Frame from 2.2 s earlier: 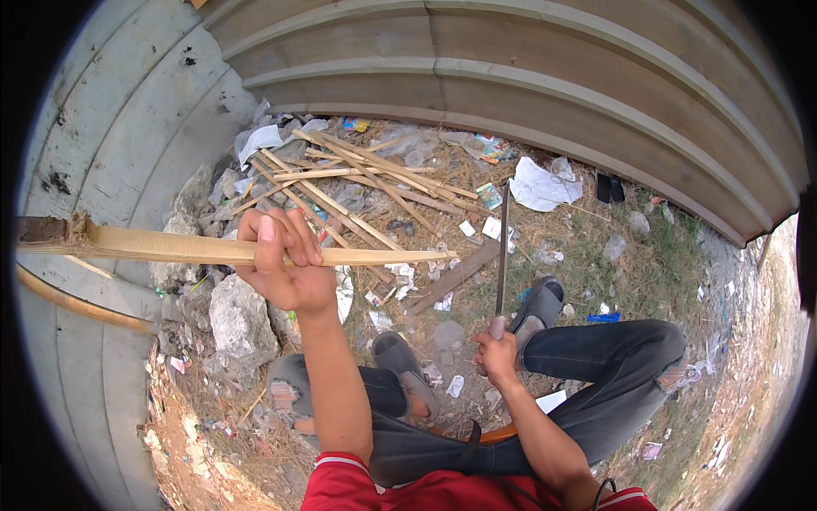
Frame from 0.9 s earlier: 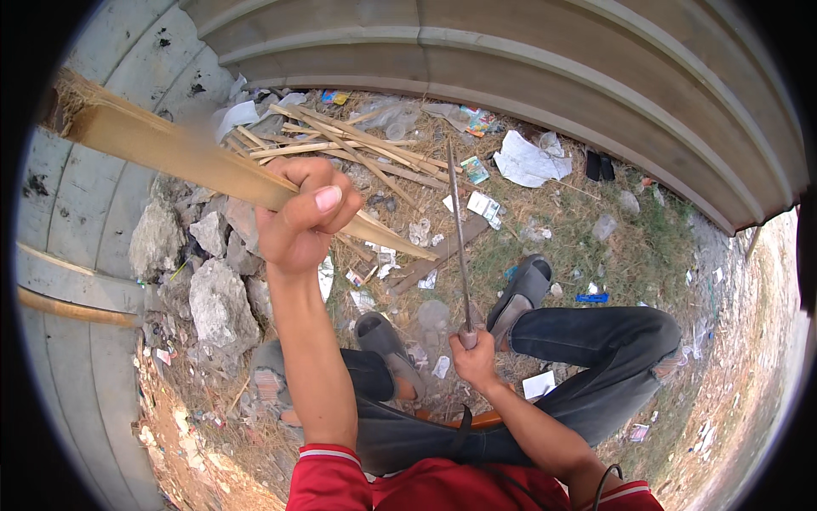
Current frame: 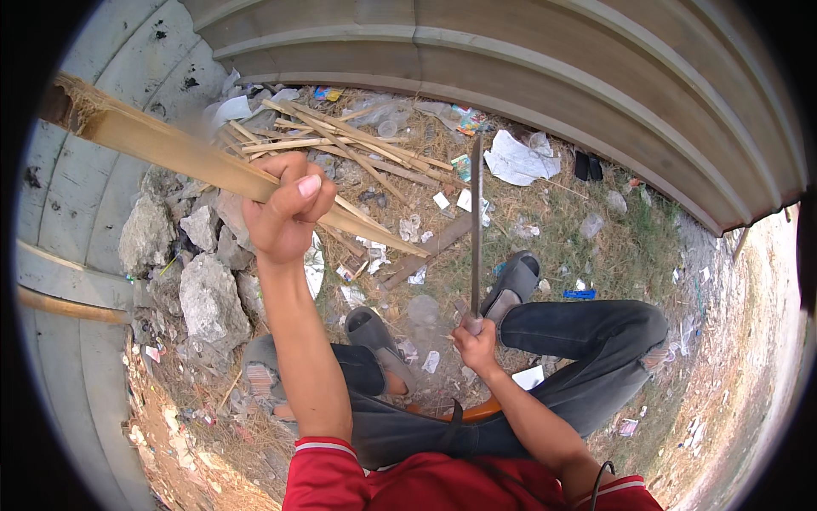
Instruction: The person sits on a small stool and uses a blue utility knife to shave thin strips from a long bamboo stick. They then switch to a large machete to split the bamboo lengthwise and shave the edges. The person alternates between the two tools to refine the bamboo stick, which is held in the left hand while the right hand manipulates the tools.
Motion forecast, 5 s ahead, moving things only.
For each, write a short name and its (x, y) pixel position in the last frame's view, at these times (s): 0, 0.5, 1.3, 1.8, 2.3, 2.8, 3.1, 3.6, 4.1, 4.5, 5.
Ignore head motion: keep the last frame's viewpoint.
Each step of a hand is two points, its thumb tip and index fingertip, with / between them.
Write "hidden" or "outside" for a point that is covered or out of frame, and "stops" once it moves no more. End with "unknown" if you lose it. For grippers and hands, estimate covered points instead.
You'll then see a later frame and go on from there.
long bamboo stick: (255, 185) (241, 188) (213, 191) (254, 154) (262, 180) (285, 185) (250, 185) (297, 95) (308, 206) (205, 222) (262, 183)
large machete: (476, 243) (441, 294) (443, 304) (440, 299) (440, 300) (477, 248) (468, 255) (469, 232) (485, 249) (480, 290) (461, 271)
left hand: (309, 182)/(273, 204) (294, 181)/(271, 208) (250, 175)/(258, 209) (302, 156)/(310, 144) (358, 214)/(349, 201) (311, 212)/(315, 177) (291, 210)/(299, 181) (295, 183)/(328, 171) (349, 202)/(319, 202) (311, 214)/(281, 209) (359, 216)/(352, 212)
right hand: (454, 333)/(456, 338) (445, 346)/(446, 351) (451, 342)/(441, 352) (439, 340)/(441, 344) (437, 338)/(428, 341) (450, 295)/(454, 297) (449, 313)/(454, 318) (456, 297)/(469, 289) (468, 300)/(472, 293) (464, 305)/(466, 309) (457, 302)/(448, 323)

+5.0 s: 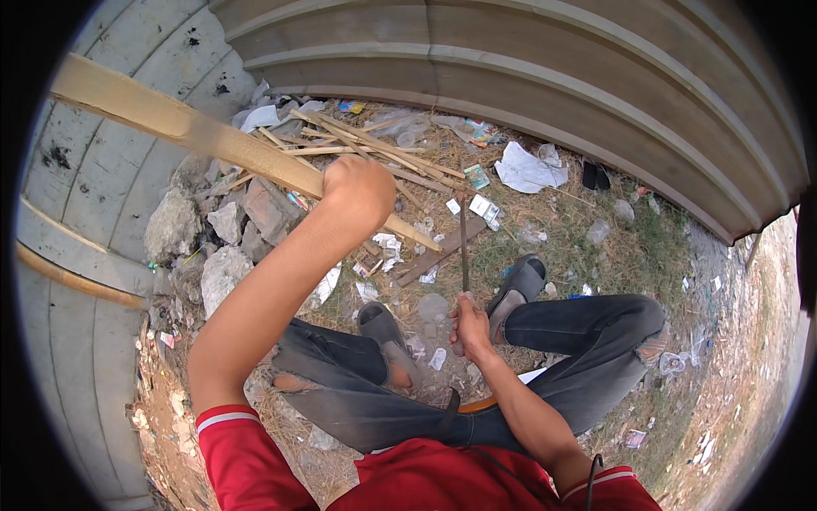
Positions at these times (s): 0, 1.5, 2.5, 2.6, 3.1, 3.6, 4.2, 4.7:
long bamboo stick: (287, 170) (295, 149) (281, 140) (274, 152) (279, 128) (304, 111) (321, 100) (324, 94)
large machete: (465, 266) (445, 275) (433, 256) (431, 264) (434, 301) (499, 161) (465, 171) (458, 272)
left hand: (368, 201)/(362, 199) (237, 128)/(290, 131) (245, 153)/(310, 157) (242, 164)/(304, 164) (256, 142)/(316, 148) (298, 121)/(342, 140) (305, 98)/(349, 123) (306, 95)/(350, 118)
right hand: (460, 294)/(451, 316) (446, 306)/(453, 328) (438, 303)/(438, 321) (438, 298)/(438, 320) (445, 311)/(449, 332) (473, 271)/(457, 289) (480, 217)/(462, 249) (465, 302)/(465, 330)

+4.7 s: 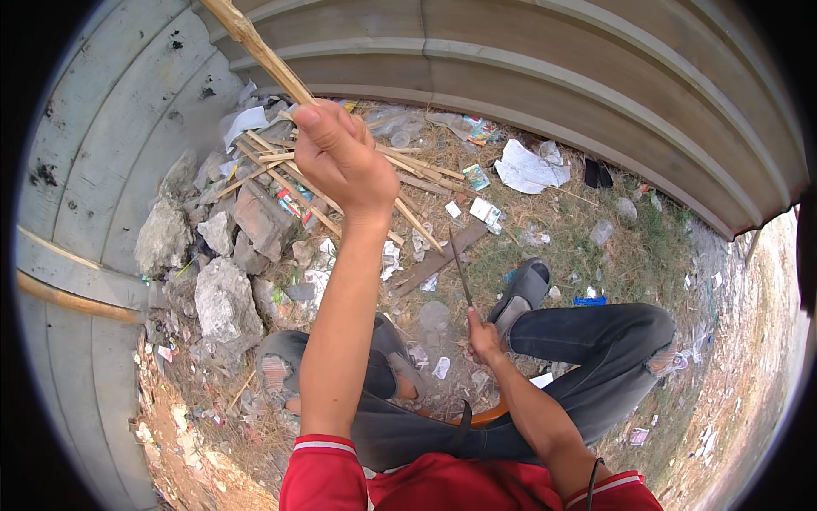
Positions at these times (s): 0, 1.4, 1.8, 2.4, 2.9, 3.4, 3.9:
long bamboo stick: (313, 105) (215, 340) (302, 359) (258, 244) (314, 255) (365, 273) (323, 216)
large machete: (463, 284) (457, 298) (453, 297) (461, 256) (642, 273) (642, 346) (642, 346)
left hand: (290, 108)/(345, 132) (167, 467)/(173, 451) (292, 481)/(294, 470) (156, 404)/(162, 388) (161, 355)/(191, 337) (191, 359)/(228, 346) outside/(368, 472)
right hand: (469, 311)/(470, 338) (469, 319)/(474, 330) (471, 319)/(476, 329) (472, 284)/(471, 290) (613, 263)/(628, 267) (432, 244)/(415, 245) (310, 106)/(322, 103)

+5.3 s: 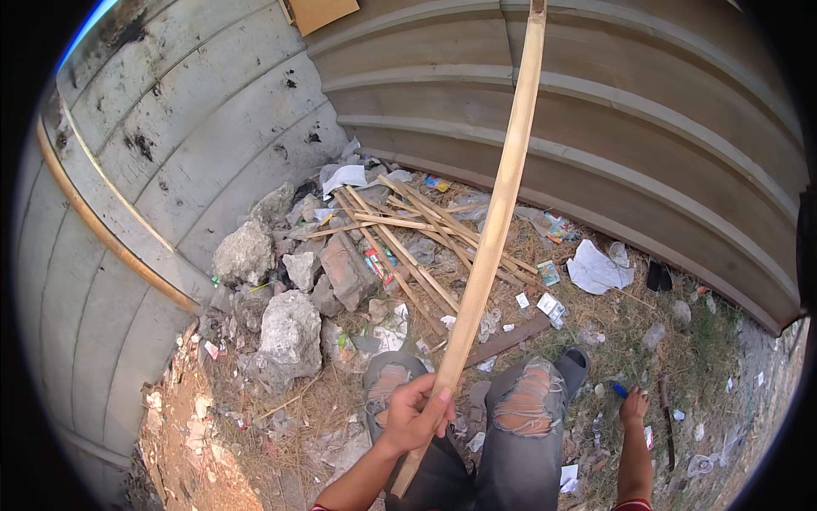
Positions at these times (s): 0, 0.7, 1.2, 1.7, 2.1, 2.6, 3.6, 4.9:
long bamboo stick: (495, 230) (446, 241) (467, 251) (471, 260) (531, 310) (492, 282) (506, 267) (475, 295)
blue utility knife: (620, 391) (459, 287) (459, 321) (468, 321) (604, 206) (637, 190) (542, 265) (596, 239)
left hand: (443, 392)/(455, 382) (425, 302)/(457, 306) (439, 316)/(459, 335) (444, 321)/(458, 341) (471, 374)/(474, 399) (433, 376)/(444, 396) (417, 397)/(427, 419) (378, 437)/(387, 445)
right hand: (626, 403)/(634, 392) (510, 302)/(525, 292) (469, 340)/(496, 345) (475, 336)/(502, 338) (616, 204)/(631, 234) (649, 179)/(647, 214) (538, 275)/(555, 277) (591, 246)/(608, 260)

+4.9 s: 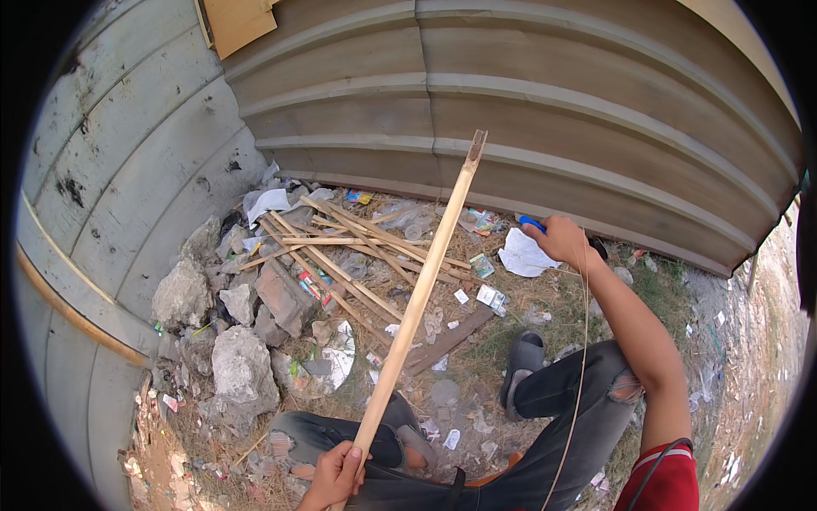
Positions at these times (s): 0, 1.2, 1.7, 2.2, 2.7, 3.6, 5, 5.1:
long bamboo stick: (421, 294) (468, 210) (415, 203) (399, 210) (523, 235) (413, 240) (363, 249) (364, 251)
blue utility knife: (532, 224) (486, 193) (434, 263) (420, 326) (487, 210) (422, 319) (459, 256) (448, 274)
left hand: (358, 449)/(369, 457) (449, 367)/(446, 343) (417, 337)/(417, 334) (405, 338)/(406, 333) (442, 398)/(438, 368) (404, 361)/(400, 336) (353, 453)/(355, 421) (355, 454)/(353, 421)
right hand: (528, 232)/(545, 242) (458, 212)/(466, 221) (433, 272)/(453, 277) (415, 336)/(439, 332) (483, 229)/(501, 248) (417, 337)/(441, 329) (451, 267)/(475, 269) (440, 286)/(465, 284)

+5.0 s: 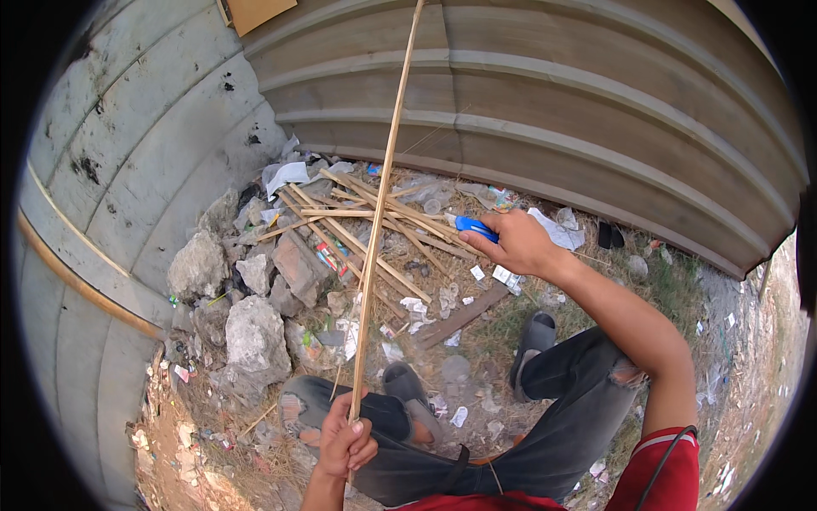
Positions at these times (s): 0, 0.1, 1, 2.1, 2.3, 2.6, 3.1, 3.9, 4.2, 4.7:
long bamboo stick: (379, 217) (380, 220) (407, 220) (471, 301) (426, 306) (364, 228) (393, 218) (424, 225) (478, 294) (410, 266)
blue utility knife: (475, 227) (463, 244) (430, 307) (587, 131) (603, 125) (504, 189) (450, 305) (438, 301) (531, 194) (565, 174)
left hand: (360, 423)/(363, 391) (361, 424)/(362, 390) (381, 418)/(373, 384) (364, 488)/(359, 462) (346, 499)/(341, 477) (365, 422)/(348, 392) (418, 322)/(408, 311) (427, 351)/(421, 330) (425, 448)/(423, 425) (353, 478)/(355, 460)
right hand: (466, 238)/(490, 242) (455, 256)/(479, 256) (428, 325)/(457, 303) (584, 126)/(591, 152) (593, 122)/(602, 150) (495, 193)/(513, 208) (446, 315)/(464, 307) (436, 297)/(461, 294) (524, 190)/(543, 212) (558, 172)/(572, 195)

